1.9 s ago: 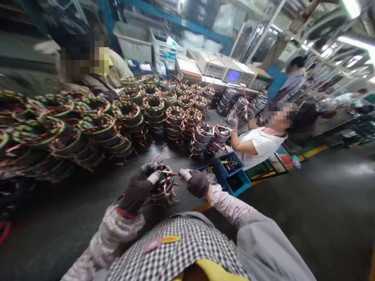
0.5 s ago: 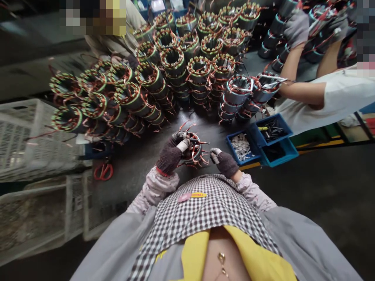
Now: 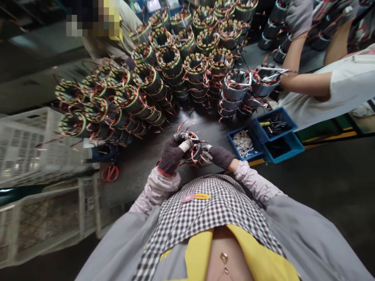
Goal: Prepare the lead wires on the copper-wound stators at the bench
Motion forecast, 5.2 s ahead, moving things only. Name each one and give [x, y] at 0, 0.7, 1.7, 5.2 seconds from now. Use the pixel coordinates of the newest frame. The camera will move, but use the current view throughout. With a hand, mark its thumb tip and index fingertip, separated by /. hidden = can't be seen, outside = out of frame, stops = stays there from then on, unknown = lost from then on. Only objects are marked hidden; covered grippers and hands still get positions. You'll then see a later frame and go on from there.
left hand: [195, 141]/[189, 140] [189, 141]/[182, 136] [190, 138]/[180, 136] [184, 143]/[181, 135]

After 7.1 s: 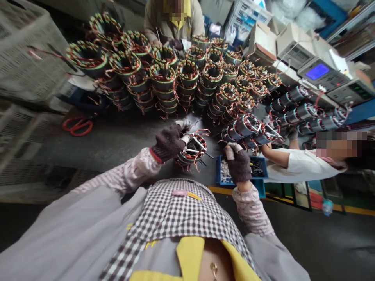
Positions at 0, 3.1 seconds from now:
copper-wound stator with red and white leads: [192, 147] [200, 151]
left hand: [188, 137]/[190, 130] [204, 150]/[207, 140]
right hand: [228, 148]/[224, 145] [194, 155]/[191, 144]

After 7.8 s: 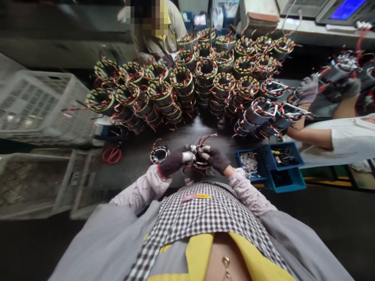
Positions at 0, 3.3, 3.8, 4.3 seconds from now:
copper-wound stator with red and white leads: [199, 157] [176, 141] stops
left hand: [193, 153]/[195, 149] [199, 166]/[198, 159] [197, 163]/[198, 156] [191, 148]/[190, 143]

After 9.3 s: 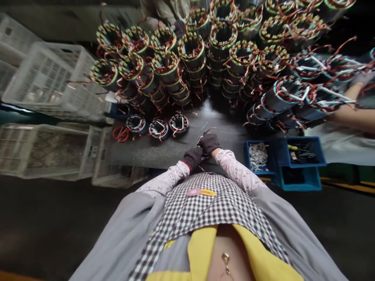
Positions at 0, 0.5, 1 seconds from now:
right hand: [202, 143]/[203, 142] [208, 148]/[207, 148] [209, 145]/[208, 146]

